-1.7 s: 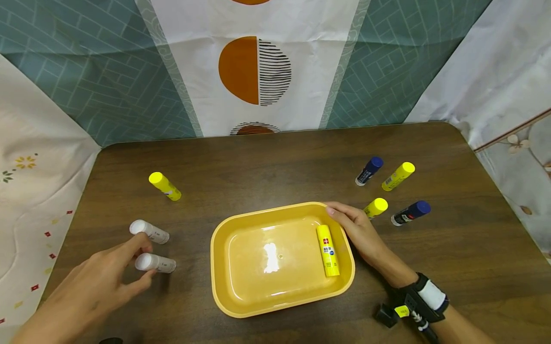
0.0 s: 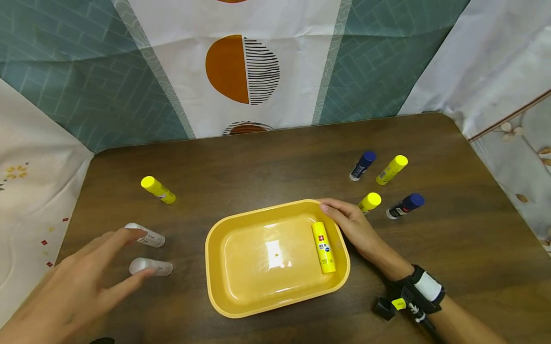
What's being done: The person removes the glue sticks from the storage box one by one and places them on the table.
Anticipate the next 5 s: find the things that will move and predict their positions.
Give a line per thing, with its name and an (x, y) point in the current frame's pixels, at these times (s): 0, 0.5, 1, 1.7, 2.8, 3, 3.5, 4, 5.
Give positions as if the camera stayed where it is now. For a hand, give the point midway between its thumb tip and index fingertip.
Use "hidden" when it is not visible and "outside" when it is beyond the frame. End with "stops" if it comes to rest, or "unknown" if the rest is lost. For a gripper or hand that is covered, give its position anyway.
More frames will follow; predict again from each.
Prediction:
yellow glue stick: (324, 247) (324, 247) (324, 247) (324, 247) (324, 247) (324, 247) (319, 252) (311, 252) (292, 239)
left hand: (150, 254) (170, 243) (252, 238) (302, 245) (318, 245) (320, 238) (315, 237) (298, 248) (290, 241)

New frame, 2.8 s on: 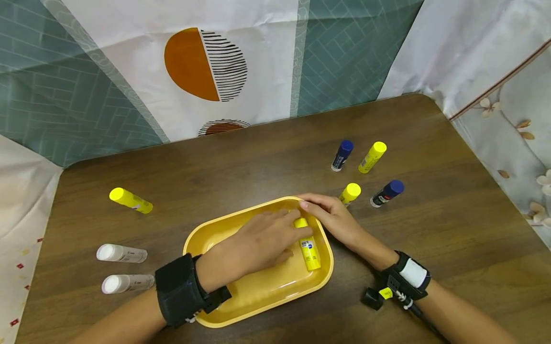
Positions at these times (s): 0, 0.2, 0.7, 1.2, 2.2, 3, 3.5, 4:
yellow glue stick: (307, 245) (307, 245) (303, 250) (294, 251) (269, 241) (188, 197) (192, 205) (192, 208)
left hand: (300, 243) (302, 236) (297, 235) (279, 248) (265, 244) (182, 196) (186, 205) (185, 211)

